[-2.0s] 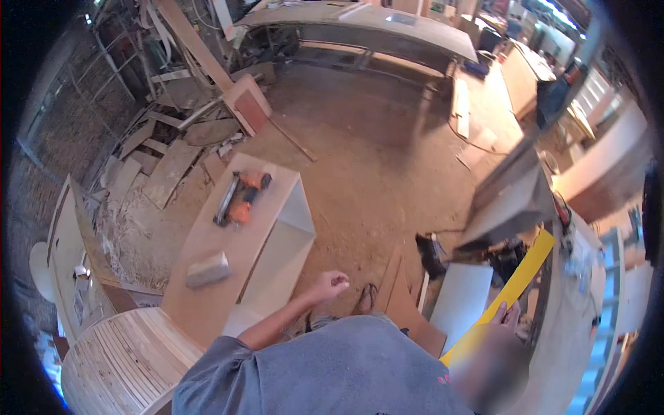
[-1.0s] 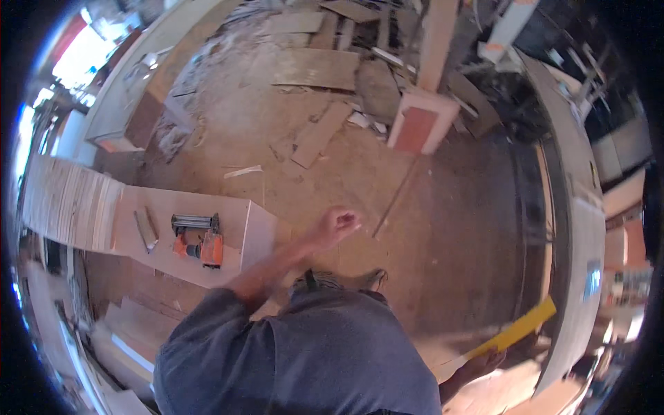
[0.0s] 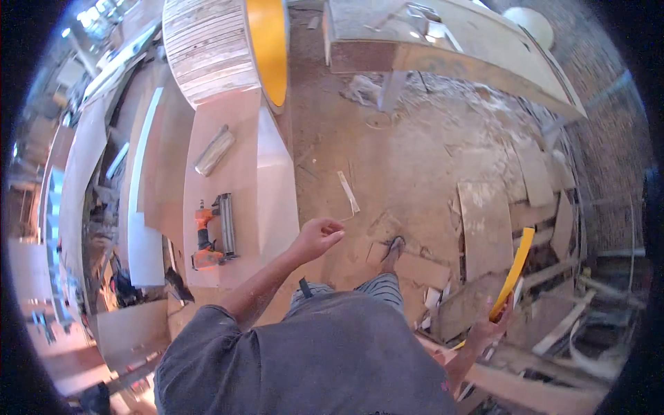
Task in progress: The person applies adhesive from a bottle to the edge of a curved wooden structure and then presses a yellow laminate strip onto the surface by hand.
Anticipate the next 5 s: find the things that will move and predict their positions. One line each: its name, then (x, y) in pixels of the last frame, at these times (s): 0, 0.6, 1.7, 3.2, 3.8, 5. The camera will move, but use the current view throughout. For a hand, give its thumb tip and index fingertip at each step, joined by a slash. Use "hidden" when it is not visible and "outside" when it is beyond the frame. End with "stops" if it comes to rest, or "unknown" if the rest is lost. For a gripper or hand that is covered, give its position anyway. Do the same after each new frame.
narrow yellow laminate strip: (505, 293) (450, 75) (283, 78) (263, 65) stops
left hand: (343, 235)/(340, 231) (293, 195)/(290, 197) (278, 66)/(281, 76) (252, 52)/(252, 58) (253, 54)/(251, 59) (249, 48)/(254, 56)
right hand: (492, 299)/(512, 294) (447, 79)/(444, 78) (292, 79)/(278, 72) (271, 79)/(252, 65) stops

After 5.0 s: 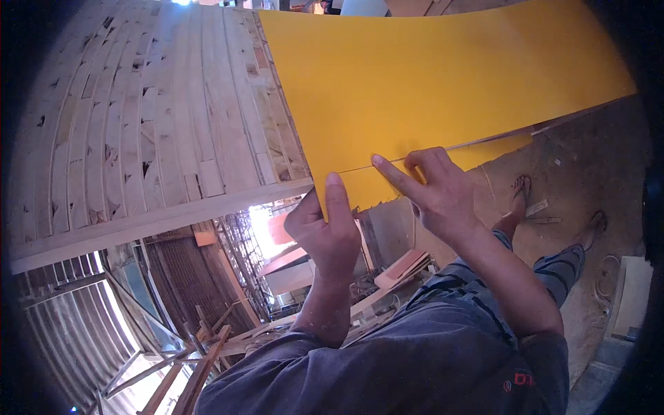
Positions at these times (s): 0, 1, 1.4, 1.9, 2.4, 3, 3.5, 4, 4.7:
narrow yellow laminate strip: (407, 174) (419, 170) (432, 166) (428, 163) (444, 156) (443, 153) (441, 156) stops
left hand: (329, 175)/(351, 181) (315, 175)/(340, 178) (316, 173)/(340, 177) (320, 175)/(339, 176) (326, 173)/(343, 173) (326, 173)/(342, 172) (330, 174)/(343, 173) (332, 193)/(335, 190) (336, 180)/(353, 193)
right hand: (414, 189)/(380, 161) (461, 167)/(456, 148) (473, 160)/(458, 137) (467, 156)/(448, 131) (392, 198)/(361, 169) (388, 200)/(367, 162) (367, 214)/(346, 179) (379, 214)/(350, 176) (387, 208)/(340, 171)

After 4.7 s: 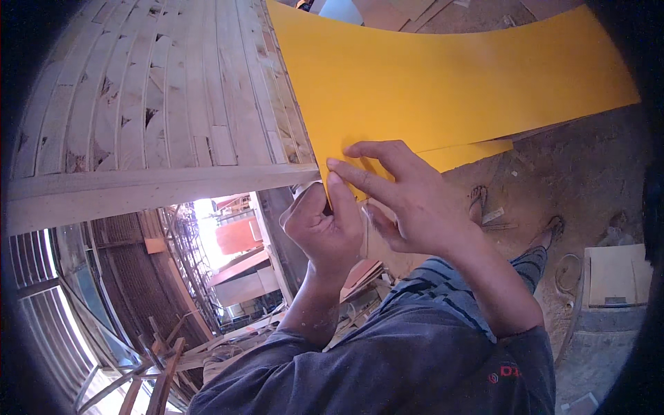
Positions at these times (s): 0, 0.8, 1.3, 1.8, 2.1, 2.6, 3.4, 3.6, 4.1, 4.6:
narrow yellow laminate strip: (431, 161) (440, 157) (437, 159) (441, 162) (440, 161) (445, 164) (456, 180) (490, 173) (504, 189) (434, 148)
left hand: (330, 175)/(343, 191) (323, 176)/(339, 179) (325, 178)/(338, 179) (327, 179)/(341, 185) (328, 175)/(344, 190) (334, 177)/(341, 204) (380, 151)/(384, 163) (411, 137)/(412, 142) (452, 166)/(442, 148) (420, 196)/(394, 162)
right hand: (375, 207)/(336, 166) (386, 204)/(352, 162) (367, 209)/(350, 171) (371, 216)/(353, 174) (378, 205)/(343, 167) (368, 182)/(337, 168) (421, 100)/(411, 80) (460, 66)/(450, 59) (469, 71)/(467, 65) (425, 123)/(446, 85)

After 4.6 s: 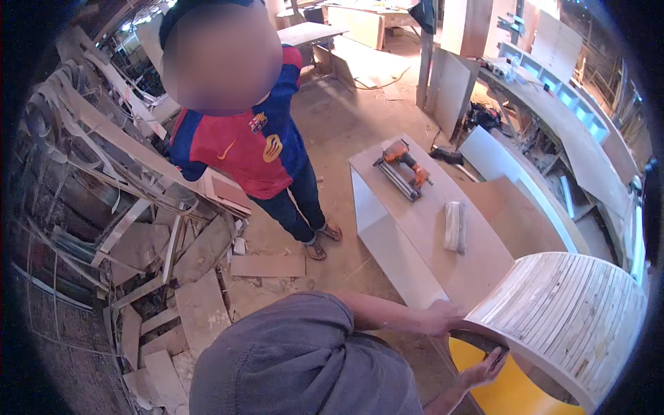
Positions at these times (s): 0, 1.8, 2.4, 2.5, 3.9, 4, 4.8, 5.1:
narrow yellow laminate strip: (479, 343) (463, 351) (470, 334) (465, 332) (454, 326) (460, 323) (453, 316) (453, 319)
left hand: (447, 336)/(464, 316) (467, 330)/(475, 321) (403, 330)/(401, 319) (377, 322)/(377, 312) (449, 330)/(466, 295) (454, 337)/(474, 300) (474, 317)/(479, 304) (472, 317)/(480, 303)
right hand: (500, 350)/(507, 349) (457, 353)/(473, 355) (449, 330)/(463, 330) (448, 328)/(461, 328) (453, 327)/(464, 324) (454, 328)/(467, 326) (443, 325)/(438, 315) (448, 323)/(447, 318)

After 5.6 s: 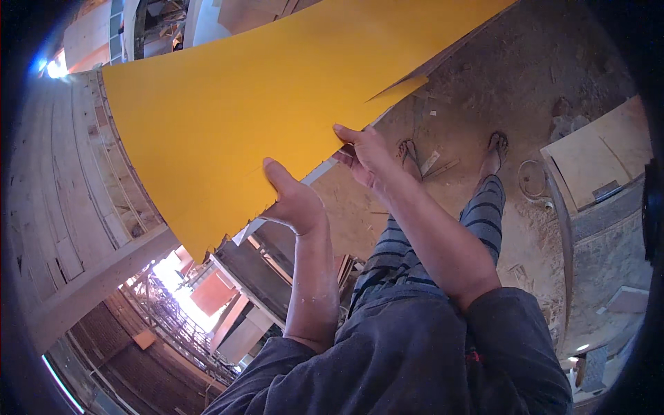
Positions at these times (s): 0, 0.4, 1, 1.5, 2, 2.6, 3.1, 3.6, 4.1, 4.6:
narrow yellow laminate strip: (314, 154) (311, 154) (318, 148) (316, 151) (322, 148) (323, 147) (324, 147) (288, 172) (266, 191) (279, 179)
left hand: (264, 160)/(248, 153) (264, 160)/(251, 156) (297, 145)/(292, 141) (294, 144)/(286, 139) (293, 142)/(279, 137) stops
right hand: (336, 126)/(338, 120) (332, 120)/(340, 112) (331, 121)/(342, 115) (319, 131)/(322, 133) (346, 143)/(350, 137) (354, 149)/(329, 124) (359, 148)/(329, 127) (318, 196)/(282, 162) (282, 243)/(223, 195) (275, 246)/(214, 199)

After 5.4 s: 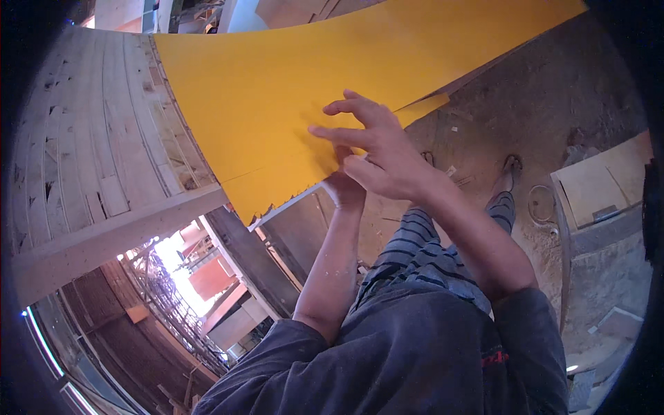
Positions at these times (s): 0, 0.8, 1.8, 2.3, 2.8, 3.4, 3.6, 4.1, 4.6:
narrow yellow laminate strip: (326, 161) (357, 146) (358, 143) (365, 136) (368, 133) (407, 65) (410, 68) (413, 81) (397, 89)
left hand: (346, 137)/(334, 129) (336, 136)/(324, 130) (334, 135)/(316, 126) (354, 136)/(336, 129) (357, 198)/(344, 203) (383, 268)/(379, 265) (387, 275)/(383, 272) (401, 269)/(393, 265) (390, 282)/(387, 278)
right hand: (345, 171)/(312, 141) (403, 145)/(386, 120) (387, 123)/(383, 121) (380, 120)/(383, 114) (395, 123)/(396, 129) (396, 120)/(403, 112) (395, 118)/(407, 116) (392, 116)/(402, 108) (387, 123)/(388, 117)

